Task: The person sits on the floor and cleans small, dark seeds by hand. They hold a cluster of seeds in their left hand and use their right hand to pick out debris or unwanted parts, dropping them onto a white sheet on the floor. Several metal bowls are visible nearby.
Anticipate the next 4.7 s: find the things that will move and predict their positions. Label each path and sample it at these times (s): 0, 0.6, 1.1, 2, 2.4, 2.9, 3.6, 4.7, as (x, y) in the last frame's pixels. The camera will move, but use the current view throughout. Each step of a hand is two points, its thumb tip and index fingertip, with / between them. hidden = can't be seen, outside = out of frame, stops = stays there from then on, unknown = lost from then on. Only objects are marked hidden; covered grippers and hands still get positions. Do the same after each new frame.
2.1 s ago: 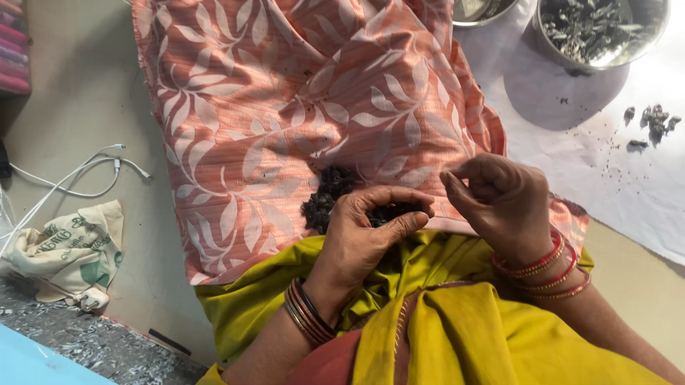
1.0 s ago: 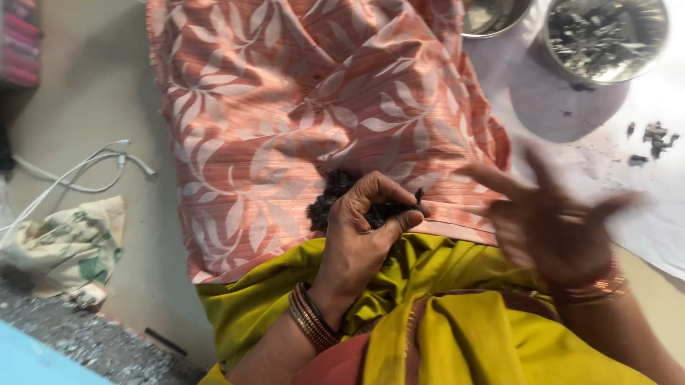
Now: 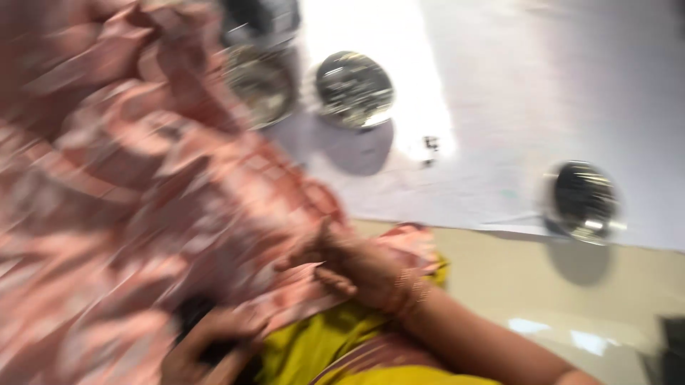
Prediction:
cluster of dark seeds: (212, 349) hidden hidden (215, 347) (214, 351) (221, 354) (229, 356) (225, 349)
right hand: (330, 216)/(300, 255) (367, 196)/(361, 214) (305, 297)/(299, 315) (338, 363)/(261, 303) (332, 242)/(291, 275) (398, 171)/(407, 160) (458, 183)/(438, 190) (407, 234)/(313, 234)

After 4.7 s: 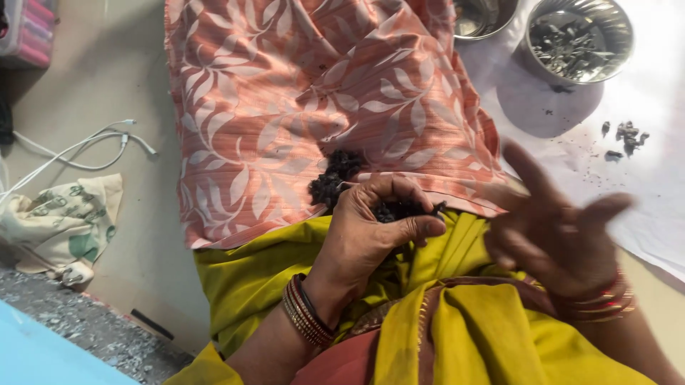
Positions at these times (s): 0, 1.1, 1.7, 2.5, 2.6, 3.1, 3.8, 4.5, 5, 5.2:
cluster of dark seeds: (392, 211) (383, 210) (387, 214) (396, 212) (396, 219) (392, 233) (389, 228) (397, 206) (387, 199) (389, 196)
small dark seed: (613, 155) (613, 155) (613, 155) (613, 155) (613, 155) (613, 155) (614, 163) (448, 200) (437, 191) (435, 184)
left hand: (437, 225)/(424, 208) (417, 215)/(415, 197) (433, 229)/(422, 215) (437, 231)/(429, 217) (435, 237)/(429, 224) (432, 258)/(429, 247) (427, 241)/(429, 239) (438, 209)/(443, 204) (427, 200)/(434, 194) (423, 198)/(430, 191)
right hand: (632, 203)/(500, 165) (510, 249)/(457, 176) (489, 284)/(444, 187) (655, 174)/(645, 195) outside/(678, 198) outside/(662, 215) (619, 171)/(616, 161) (461, 208)/(459, 187) (455, 196)/(431, 175) (467, 206)/(451, 216)

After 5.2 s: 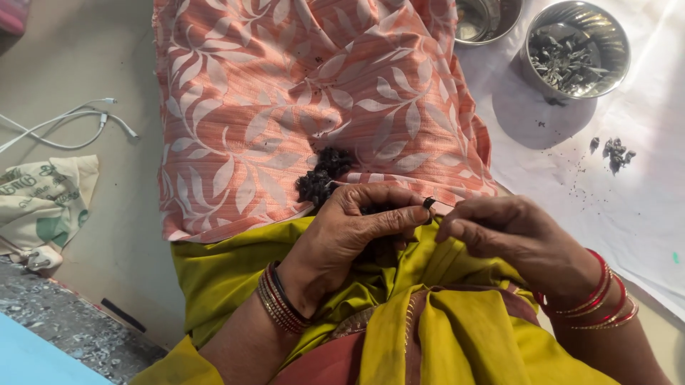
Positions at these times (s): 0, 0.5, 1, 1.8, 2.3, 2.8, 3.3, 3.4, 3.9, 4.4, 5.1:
cluster of dark seeds: (380, 211) (379, 214) (383, 221) (380, 216) (386, 221) (381, 233) (380, 213) (381, 216) (384, 212) (381, 221) (392, 228)
small dark seed: (428, 202) (423, 207) (426, 230) (419, 205) (428, 214) (424, 196) (429, 207) (429, 211) (431, 220) (422, 214) (428, 228)
left hand: (416, 215)/(422, 208) (418, 216)/(419, 211) (414, 223)/(422, 215) (418, 215)/(418, 207) (423, 220)/(423, 213) (413, 205)/(414, 192) (422, 218)/(426, 204) (424, 221)/(427, 207) (419, 218)/(426, 208) (419, 220)/(421, 210) (433, 242)/(441, 233)
right hand: (458, 225)/(440, 233) (449, 210)/(463, 212) (440, 226)/(442, 227) (447, 208)/(460, 214) (464, 208)/(471, 210) (454, 221)/(448, 214) (441, 226)/(436, 213) (440, 226)/(440, 215) (489, 192)/(473, 204) (488, 199)/(470, 207) (473, 212)/(460, 208)

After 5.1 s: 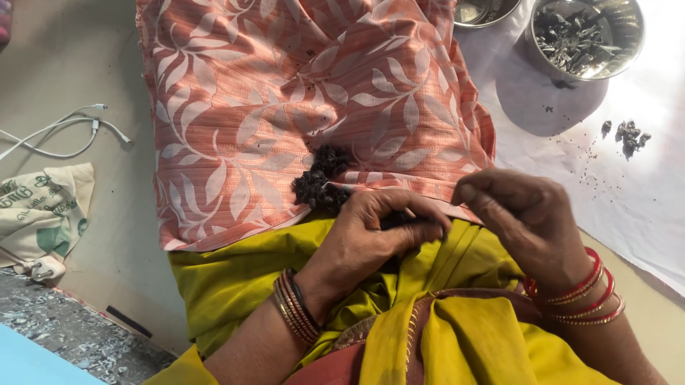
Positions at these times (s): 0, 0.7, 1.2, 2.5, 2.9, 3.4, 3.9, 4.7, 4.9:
cluster of dark seeds: (392, 221) (389, 218) (387, 219) (388, 235) (398, 246) (383, 231) (382, 234) (388, 243) (395, 241)
small dark seed: (430, 219) (436, 235) hidden (418, 191) (427, 205) (399, 181) hidden hidden hidden
left hand: (435, 234)/(442, 224) (428, 224)/(431, 216) (424, 227)/(426, 221) (409, 201)/(407, 195) (417, 210)/(416, 196) (402, 195)/(416, 182) (403, 194)/(413, 189) (409, 208)/(398, 199) (413, 207)/(402, 199)
right hand: (476, 200)/(463, 195) (461, 222)/(447, 214) (455, 220)/(440, 209) (571, 258)/(481, 195) (464, 288)/(419, 179) (502, 222)/(430, 194) (542, 166)/(480, 163) (473, 238)/(448, 227) (525, 179)/(453, 181)

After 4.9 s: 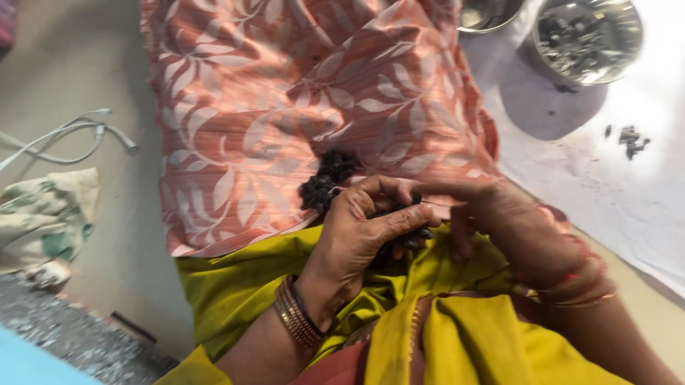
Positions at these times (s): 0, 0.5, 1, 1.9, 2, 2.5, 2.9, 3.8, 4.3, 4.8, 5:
cluster of dark seeds: (400, 242) (396, 234) (383, 230) (392, 236) (392, 237) (403, 233) (393, 236) (399, 245) (373, 240) (386, 233) (411, 230)
small dark seed: hidden hidden hidden (638, 159) (638, 159) (638, 159) (638, 159) (638, 159) (633, 163) (636, 149) (538, 170)
left hand: (418, 208)/(407, 200) (415, 206)/(419, 192) (395, 190)/(401, 180) (412, 199)/(413, 193) (413, 201)/(411, 193) (417, 203)/(422, 193) (402, 198)/(413, 188) (413, 203)/(418, 199) (389, 204)/(395, 201) (400, 197)/(401, 199) (442, 188)/(438, 202)
right hand: (531, 179)/(458, 181) (513, 211)/(427, 171) (502, 238)/(423, 188) (458, 225)/(439, 197) (484, 232)/(469, 239) (576, 183)/(470, 144) (505, 237)/(424, 199) (668, 178)/(643, 197) (633, 172)/(642, 170) (628, 158)/(635, 155) (566, 164)/(551, 159)

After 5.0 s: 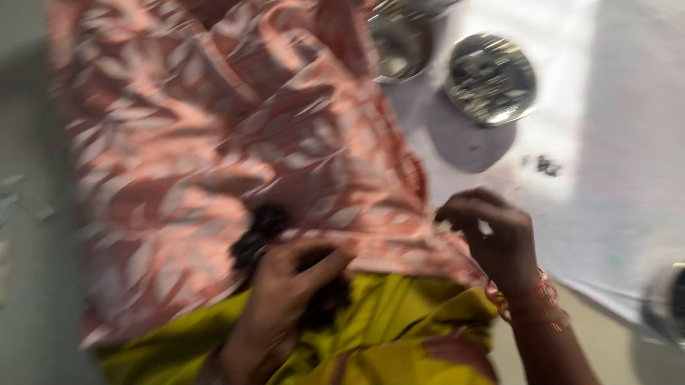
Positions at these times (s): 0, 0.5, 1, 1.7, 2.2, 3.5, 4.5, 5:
cluster of dark seeds: (323, 299) (308, 298) (289, 306) (302, 310) (300, 308) (316, 325) (300, 318) (301, 319)
small dark seed: (439, 219) (388, 240) (316, 269) (326, 287) (324, 268) (340, 300) (322, 283) hidden
left hand: (347, 253)/(349, 264) (342, 306)/(345, 296) (308, 269)/(312, 258) (321, 275)/(323, 264) (319, 268)/(324, 257) (341, 296)/(348, 292) (329, 290)/(326, 270) (323, 283)/(326, 265)
right hand: (466, 208)/(451, 206) (369, 309)/(354, 286) (363, 254)/(353, 254) (351, 251)/(362, 254) (352, 250)/(365, 255) (354, 271)/(367, 274) (407, 269)/(367, 258) (400, 352)/(330, 268)

